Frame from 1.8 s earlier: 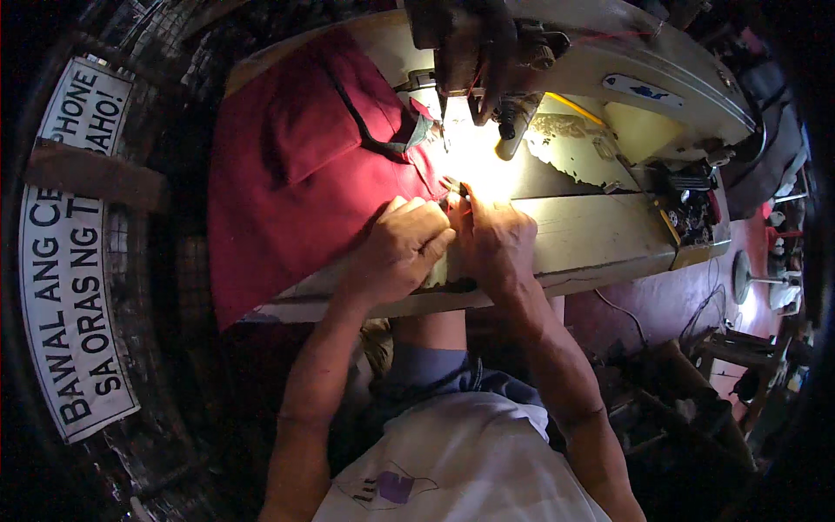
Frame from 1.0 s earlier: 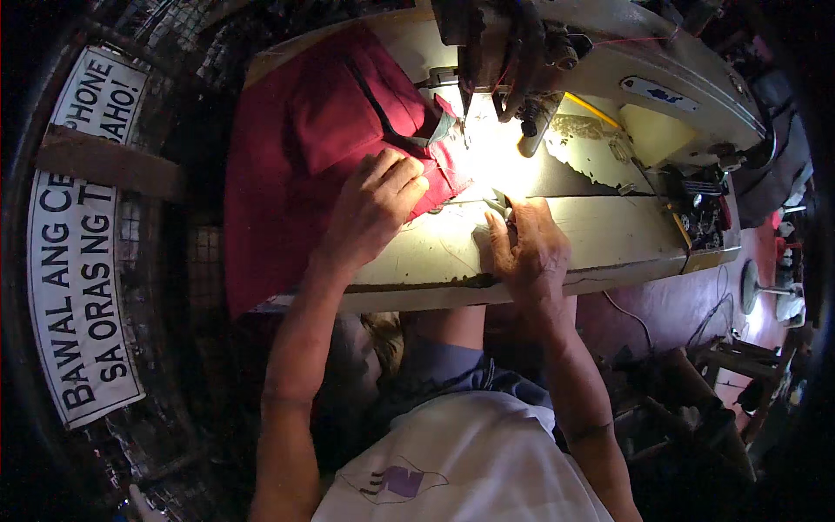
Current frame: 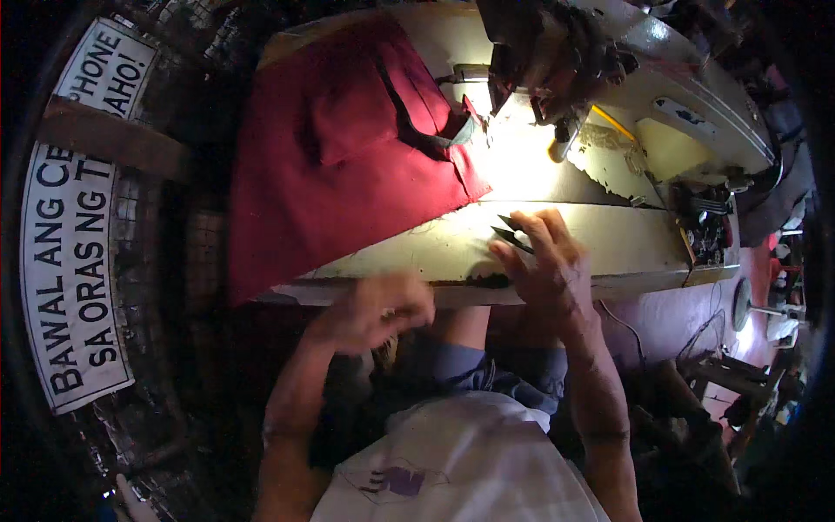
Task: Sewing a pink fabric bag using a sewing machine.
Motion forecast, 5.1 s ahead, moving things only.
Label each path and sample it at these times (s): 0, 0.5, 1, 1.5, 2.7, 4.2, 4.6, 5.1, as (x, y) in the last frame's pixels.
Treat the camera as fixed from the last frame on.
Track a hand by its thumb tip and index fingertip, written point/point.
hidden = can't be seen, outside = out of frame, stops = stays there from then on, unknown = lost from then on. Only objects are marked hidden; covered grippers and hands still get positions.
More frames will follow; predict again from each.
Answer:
pink fabric bag panel with pocket: (346, 154) (346, 154) (312, 166) (318, 201) (339, 188) (374, 192) (356, 194) (356, 189)
thread snips: (513, 235) (495, 221) (477, 208) (460, 195) (454, 180) (467, 183) stops
left hand: (414, 312)/(419, 307) (376, 307)/(374, 289) (381, 206)/(377, 179) (387, 249)/(351, 213) (419, 164)/(417, 153) (449, 185)/(446, 185) (448, 187)/(448, 185) (348, 125)/(351, 105)
right hand: (495, 243)/(512, 219) (443, 329)/(433, 292) (519, 245)/(520, 224) (468, 207)/(461, 161) (448, 194)/(459, 175) (467, 199)/(477, 177) (472, 195)/(476, 179) (475, 197)/(481, 180)

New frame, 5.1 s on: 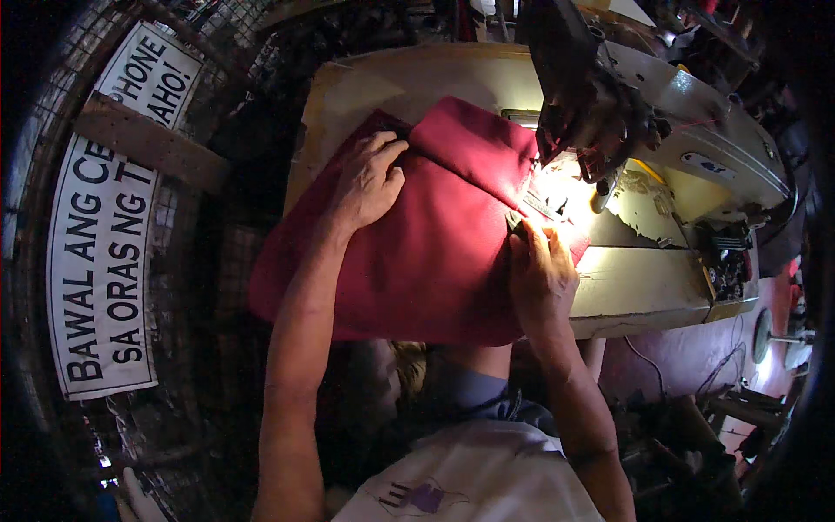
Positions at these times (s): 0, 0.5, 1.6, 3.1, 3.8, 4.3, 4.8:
pink fabric bag panel with pocket: (417, 228) (419, 233) (413, 224) (342, 196) (437, 223) (493, 183) (508, 176)
thread snips: (517, 227) (519, 232) (491, 233) (650, 258) (660, 254) (682, 228) (684, 218)
left hand: (402, 163)/(404, 143) (415, 172)/(415, 168) (443, 114)/(425, 87) (117, 309)/(96, 274) (354, 150)/(338, 133) (375, 149)/(360, 140) (375, 159)/(366, 152)
right hand: (519, 239)/(526, 223) (516, 241)/(526, 224) (494, 245)/(503, 222) (648, 257)/(655, 243) (657, 248)/(662, 234) (674, 218)/(678, 207) (675, 207)/(680, 199)

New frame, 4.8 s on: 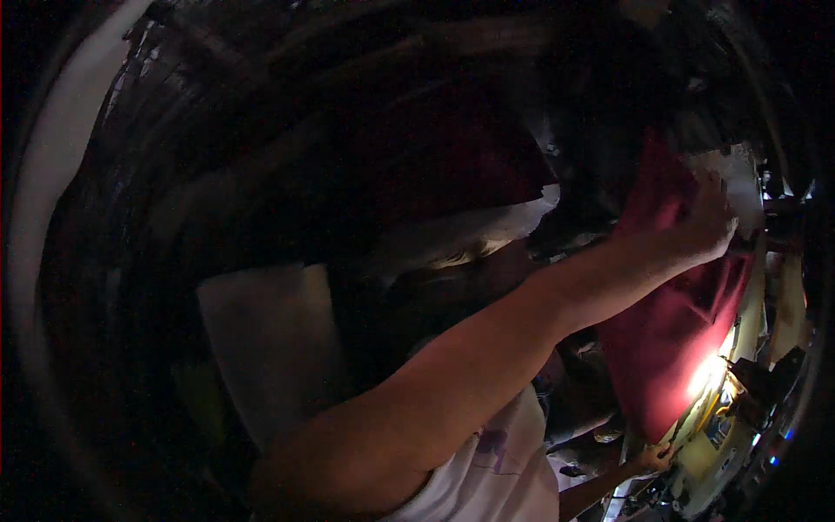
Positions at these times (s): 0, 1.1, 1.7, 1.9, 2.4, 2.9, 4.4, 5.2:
pink fabric bag panel with pocket: (672, 300) (264, 215) (352, 215) (352, 215) hidden hidden hidden hidden
pink zippered bag piece with striped strap: hidden hidden hidden hidden (461, 146) (690, 211) (670, 336) (682, 335)
left hand: (720, 231)/(718, 216) (208, 202)/(194, 194) (264, 178)/(260, 170) (384, 152)/(377, 132) (411, 147)/(399, 133) unknown
right hand: (671, 443)/(674, 444) (672, 440)/(674, 444) (669, 445)/(672, 447) (666, 448)/(666, 450) (658, 446)/(661, 448) (658, 440)/(665, 441) (681, 383)/(701, 380) (505, 462)/(505, 447)

